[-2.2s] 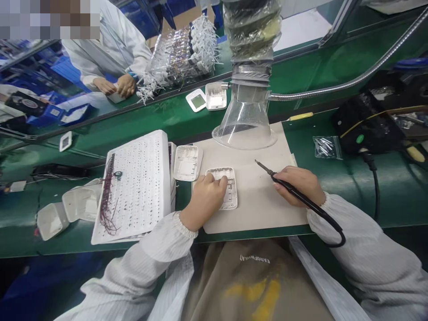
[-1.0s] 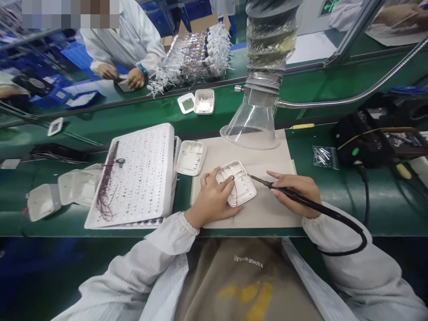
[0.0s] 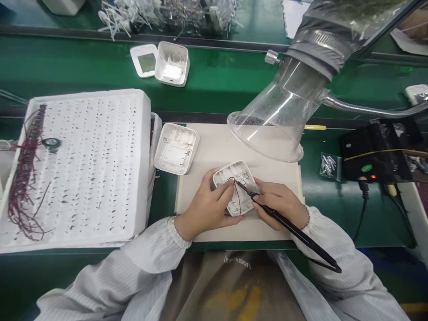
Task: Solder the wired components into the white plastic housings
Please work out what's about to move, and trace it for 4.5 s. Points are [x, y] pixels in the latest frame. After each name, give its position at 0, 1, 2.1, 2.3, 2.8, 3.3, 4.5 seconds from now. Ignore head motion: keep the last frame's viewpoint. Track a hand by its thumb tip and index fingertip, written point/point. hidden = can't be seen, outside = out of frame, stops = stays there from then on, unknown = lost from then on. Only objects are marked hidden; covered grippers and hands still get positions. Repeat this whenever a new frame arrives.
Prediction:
left hand: [245, 215]/[241, 188] [247, 217]/[242, 187] [248, 216]/[242, 184] [248, 216]/[243, 183] [246, 219]/[241, 183] [242, 222]/[239, 169] [242, 222]/[240, 170]
right hand: [257, 205]/[258, 212] [256, 201]/[263, 213] [254, 201]/[265, 215] [254, 201]/[265, 215] [261, 204]/[268, 215] [253, 210]/[254, 211] [251, 207]/[256, 212]

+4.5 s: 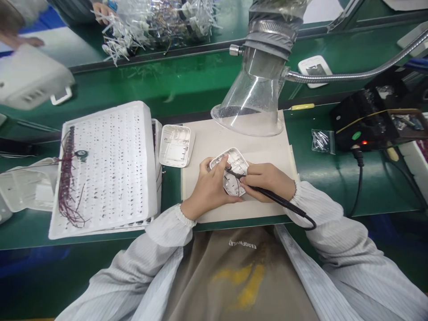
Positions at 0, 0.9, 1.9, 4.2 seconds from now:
black soldering iron: [259, 189] [260, 188] [312, 170] [307, 170]
white plastic housing: [230, 172] [231, 172] [171, 129] hidden
left hand: [241, 202]/[230, 153] [241, 203]/[230, 153] [166, 144]/[158, 119] [70, 151]/[60, 135]
right hand: [243, 184]/[249, 189] [250, 186]/[252, 190] [302, 165]/[303, 164] [292, 164]/[297, 164]

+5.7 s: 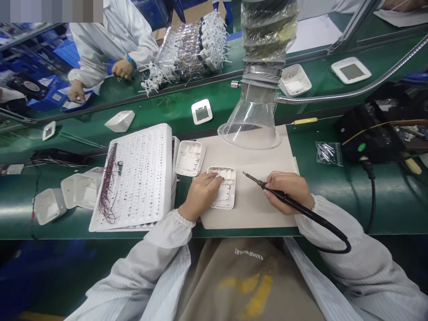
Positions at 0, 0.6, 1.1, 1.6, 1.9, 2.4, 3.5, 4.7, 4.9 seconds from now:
black soldering iron: [276, 193] [275, 192] [263, 194] [250, 194] [253, 194] [253, 197] [253, 198] [258, 190] [254, 192]
white plastic housing: [221, 187] [222, 188] [231, 186] stops
left hand: [217, 182]/[223, 181] [220, 209]/[226, 188] [238, 213]/[232, 186] [238, 209]/[231, 187] [238, 208]/[231, 189] [238, 208]/[231, 189] [238, 209]/[231, 188] [240, 215]/[230, 182] [238, 217]/[229, 174]
right hand: [266, 193]/[266, 194] [266, 193]/[266, 195] [251, 194]/[252, 198] [242, 192]/[245, 199] [244, 193]/[247, 199] [243, 194]/[247, 201] [241, 195]/[248, 203] [248, 191]/[254, 196] [242, 195]/[245, 197]

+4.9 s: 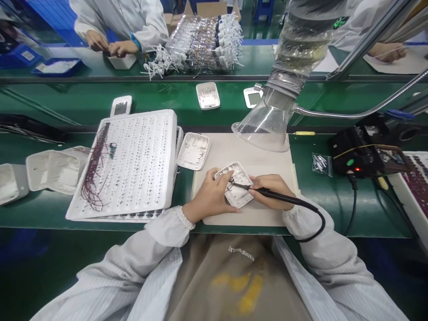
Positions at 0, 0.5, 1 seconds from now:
black soldering iron: [262, 191] [257, 196] [255, 197]

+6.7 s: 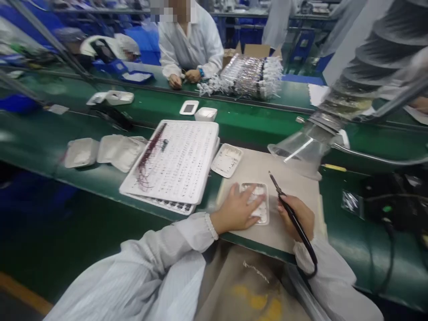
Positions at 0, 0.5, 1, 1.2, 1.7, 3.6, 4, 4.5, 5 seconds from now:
left hand: [262, 216]/[267, 195] [158, 144]/[157, 128] [165, 142]/[180, 135] [166, 143]/[176, 128] [174, 146]/[174, 127] [141, 177]/[162, 149] [170, 153]/[175, 140] [175, 161]/[176, 143] [182, 143]/[188, 137]

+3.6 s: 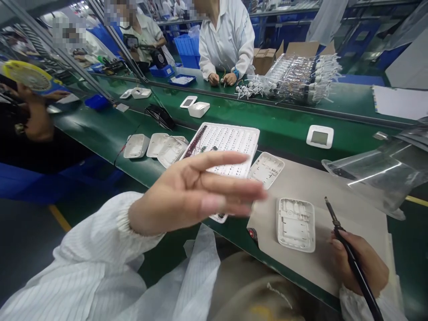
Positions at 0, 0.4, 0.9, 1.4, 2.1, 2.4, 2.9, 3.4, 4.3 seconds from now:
black soldering iron: [348, 250] [346, 249] [346, 248] [354, 253] [364, 270] [364, 269] [376, 278] [376, 274] [364, 263]
small round wired component: hidden hidden hidden hidden hidden [223, 138] [291, 216] [296, 214] [297, 218]
left hand: [217, 210]/[233, 173] [227, 170]/[233, 156] [234, 182]/[232, 158] [219, 149]/[224, 143] [216, 156]/[220, 149] [226, 144]/[216, 135] [291, 219]/[296, 213] [294, 213]/[293, 215] [292, 220]/[297, 216]
right hand: [332, 239]/[336, 232] [332, 241]/[335, 233] [333, 241]/[338, 231] [336, 241]/[343, 234] [345, 255]/[353, 249] [346, 261]/[354, 254] [354, 268]/[365, 260] [355, 271]/[367, 262] [346, 260]/[355, 250]

